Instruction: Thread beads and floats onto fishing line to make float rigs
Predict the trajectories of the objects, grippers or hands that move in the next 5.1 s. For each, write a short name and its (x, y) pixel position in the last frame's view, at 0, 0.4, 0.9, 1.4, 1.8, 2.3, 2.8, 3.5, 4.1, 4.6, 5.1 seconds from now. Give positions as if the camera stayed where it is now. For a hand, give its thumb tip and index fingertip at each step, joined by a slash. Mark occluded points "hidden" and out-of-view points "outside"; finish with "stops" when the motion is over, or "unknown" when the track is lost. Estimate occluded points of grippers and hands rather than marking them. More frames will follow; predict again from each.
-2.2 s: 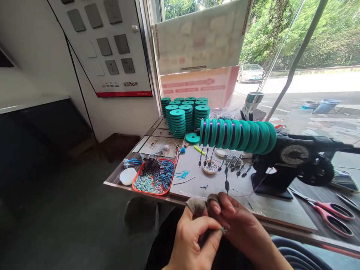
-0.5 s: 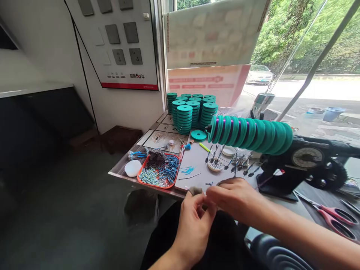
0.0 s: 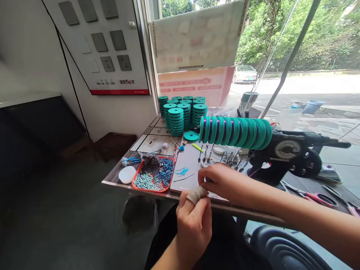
fishing line rig with small beads and metal swivel: (205, 197) (214, 212) (220, 218) (221, 219) (219, 218) (205, 204) (194, 194) (217, 219) (211, 215) (212, 213) (215, 216)
left hand: (205, 200)/(214, 200) (217, 212)/(214, 216) (225, 221)/(218, 220) (220, 220)/(220, 225) (220, 221)/(218, 224) (203, 209)/(211, 211) (197, 200)/(202, 197) (220, 221)/(213, 220) (206, 217)/(216, 219) (216, 216)/(210, 216) (216, 220)/(211, 217)
right hand: (205, 185)/(203, 191) (224, 194)/(217, 197) (232, 230)/(218, 231) (222, 237)/(227, 248) (219, 238)/(223, 250) (202, 197)/(205, 203) (186, 179)/(189, 182) (234, 237)/(215, 232) (217, 232)/(215, 246) (223, 216)/(209, 219) (232, 241)/(214, 238)

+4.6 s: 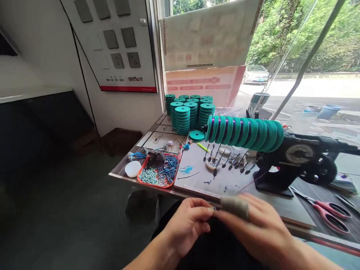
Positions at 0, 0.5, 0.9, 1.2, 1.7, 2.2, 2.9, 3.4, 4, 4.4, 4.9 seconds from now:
fishing line rig with small beads and metal swivel: (215, 210) (218, 214) (218, 215) (216, 219) (214, 210) (215, 212) (222, 220) (207, 197) (215, 212) (205, 198) (213, 210)
left hand: (219, 213)/(213, 213) (219, 218)/(214, 214) (220, 220)/(215, 217) (210, 215)/(219, 219) (215, 211)/(212, 213) (217, 218)/(210, 213) (222, 223)/(216, 221) (205, 209)/(215, 205) (217, 213)/(211, 215) (203, 209)/(211, 207) (214, 212)/(208, 214)
right hand: (226, 214)/(213, 215) (235, 239)/(216, 235) (228, 227)/(217, 226) (220, 243)/(224, 259) (212, 198)/(206, 202) (233, 235)/(215, 228) (220, 227)/(218, 239) (198, 188)/(201, 196) (226, 230)/(210, 227) (200, 196)/(202, 203) (228, 228)/(213, 228)

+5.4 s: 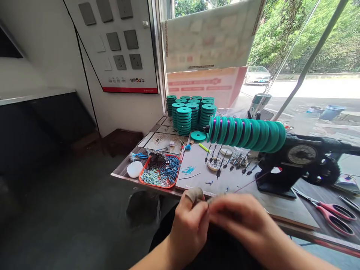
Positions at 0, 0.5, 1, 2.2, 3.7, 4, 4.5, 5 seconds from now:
fishing line rig with small beads and metal swivel: (208, 205) (214, 205) (212, 208) (210, 201) (223, 220) (208, 205) (218, 213) (220, 216)
left hand: (206, 208)/(214, 209) (215, 210)/(211, 210) (215, 213)/(210, 211) (211, 205)/(213, 207) (215, 221)/(223, 226) (208, 213)/(212, 207) (221, 218)/(215, 217) (221, 221)/(215, 218)
right hand: (205, 209)/(208, 220) (224, 215)/(210, 215) (228, 226)/(210, 221) (206, 190)/(203, 190) unknown

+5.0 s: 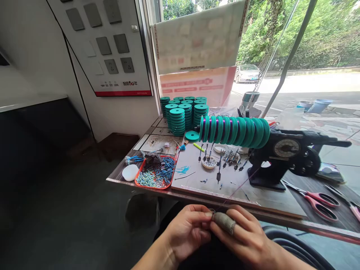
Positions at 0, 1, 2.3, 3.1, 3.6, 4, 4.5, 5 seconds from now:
fishing line rig with small beads and metal swivel: (213, 214) (217, 218) (228, 228) (230, 228) (227, 225) (225, 225) (223, 224) (221, 224)
left hand: (215, 219)/(209, 216) (218, 222)/(213, 221) (231, 232)/(227, 232) (231, 234)/(227, 234) (228, 228)/(227, 234) (217, 241)/(223, 229) stops
right hand: (226, 232)/(210, 229) (220, 233)/(222, 238) (243, 227)/(234, 225) unknown

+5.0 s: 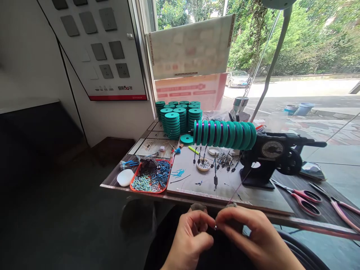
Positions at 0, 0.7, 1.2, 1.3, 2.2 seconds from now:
fishing line rig with small beads and metal swivel: (215, 226) (214, 222) (214, 221) (216, 222) (218, 218)
left hand: (211, 244)/(216, 229) (218, 227)/(211, 221) (220, 226)/(213, 224) (219, 227)/(214, 224) (221, 215)/(216, 220)
right hand: (220, 223)/(216, 231) (215, 239)/(208, 236) (230, 215)/(227, 224) (232, 206)/(229, 213) (223, 226)/(216, 225)

